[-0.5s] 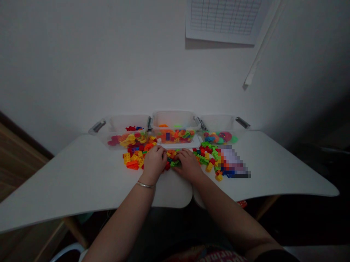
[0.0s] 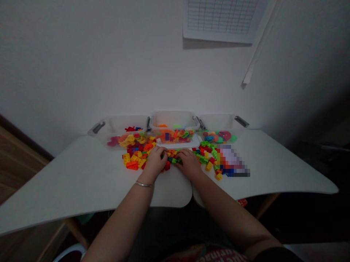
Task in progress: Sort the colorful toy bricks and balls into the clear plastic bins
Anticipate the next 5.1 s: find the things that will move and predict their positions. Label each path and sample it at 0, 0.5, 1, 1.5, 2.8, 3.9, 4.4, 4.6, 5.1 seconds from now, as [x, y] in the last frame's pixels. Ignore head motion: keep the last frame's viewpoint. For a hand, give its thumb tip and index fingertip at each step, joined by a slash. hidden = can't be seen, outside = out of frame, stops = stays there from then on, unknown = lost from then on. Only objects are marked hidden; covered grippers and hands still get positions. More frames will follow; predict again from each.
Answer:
lime green toy brick: hidden [174, 158] [177, 154] [193, 122] hidden hidden hidden hidden hidden
red toy brick: hidden hidden hidden hidden hidden [181, 155] [187, 150] [188, 148] [199, 125]
left hand: [166, 153]/[168, 152] [171, 158]/[173, 156] [173, 160]/[175, 155] [172, 160]/[176, 157] [174, 162]/[175, 159] [173, 156]/[174, 154] [172, 161]/[172, 153] [172, 162]/[175, 154] [173, 162]/[167, 152]
right hand: [176, 163]/[176, 159] [178, 160]/[176, 157] [179, 157]/[179, 153] [194, 126]/[194, 121] [179, 159]/[175, 152] [180, 158]/[179, 153] [185, 152]/[185, 149] [186, 150]/[186, 146] [198, 127]/[198, 123]

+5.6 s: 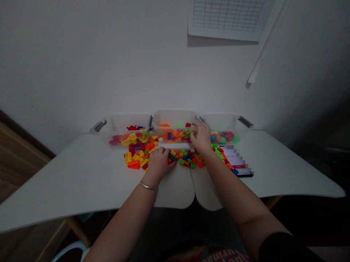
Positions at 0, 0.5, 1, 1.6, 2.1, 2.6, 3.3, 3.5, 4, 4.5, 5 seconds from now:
teal toy brick: [172, 157] [172, 157] [171, 150] [176, 150] [180, 150] [185, 143] [192, 125] stops
left hand: [176, 160]/[170, 152] [174, 155]/[170, 153] [171, 152]/[169, 152] [174, 153]/[174, 150] [173, 153]/[175, 148] [171, 154]/[172, 149] stops
right hand: [192, 132]/[191, 125] [185, 145]/[188, 130] [178, 159]/[176, 147] [175, 156]/[178, 148] [185, 149]/[184, 142] [190, 143]/[193, 138] [197, 126]/[194, 120] [190, 133]/[189, 126] [188, 137]/[189, 126] [183, 150]/[181, 141] [176, 160]/[174, 151]

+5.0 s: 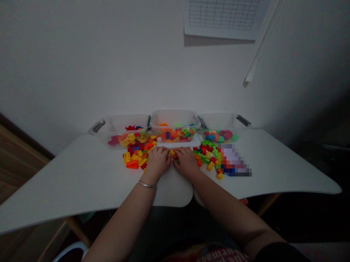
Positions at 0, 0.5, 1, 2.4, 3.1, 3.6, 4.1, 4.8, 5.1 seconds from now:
yellow toy brick: [172, 153] [173, 155] [173, 151] [189, 123] [186, 125] stops
left hand: [169, 156]/[170, 152] [169, 156]/[170, 155] [171, 155]/[172, 148] [168, 154]/[171, 151] [174, 160]/[173, 152] [176, 161]/[176, 151] [178, 166]/[177, 151] [177, 164]/[177, 152] [179, 169]/[177, 152]
right hand: [173, 159]/[172, 151] [174, 159]/[173, 154] [177, 155]/[174, 151] [191, 123]/[193, 120] [192, 145]/[194, 135] [186, 157]/[189, 149] [180, 159]/[185, 148] [187, 160]/[196, 150] [189, 158]/[193, 150]

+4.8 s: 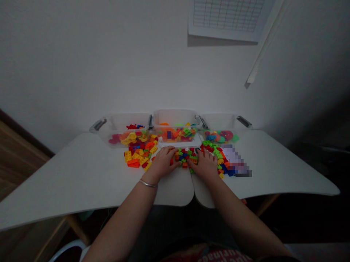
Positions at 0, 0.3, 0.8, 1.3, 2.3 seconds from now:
right hand: [188, 159]/[198, 150] [191, 157]/[195, 150] [195, 151]/[194, 150] [191, 147]/[189, 144] [189, 170]/[188, 157]

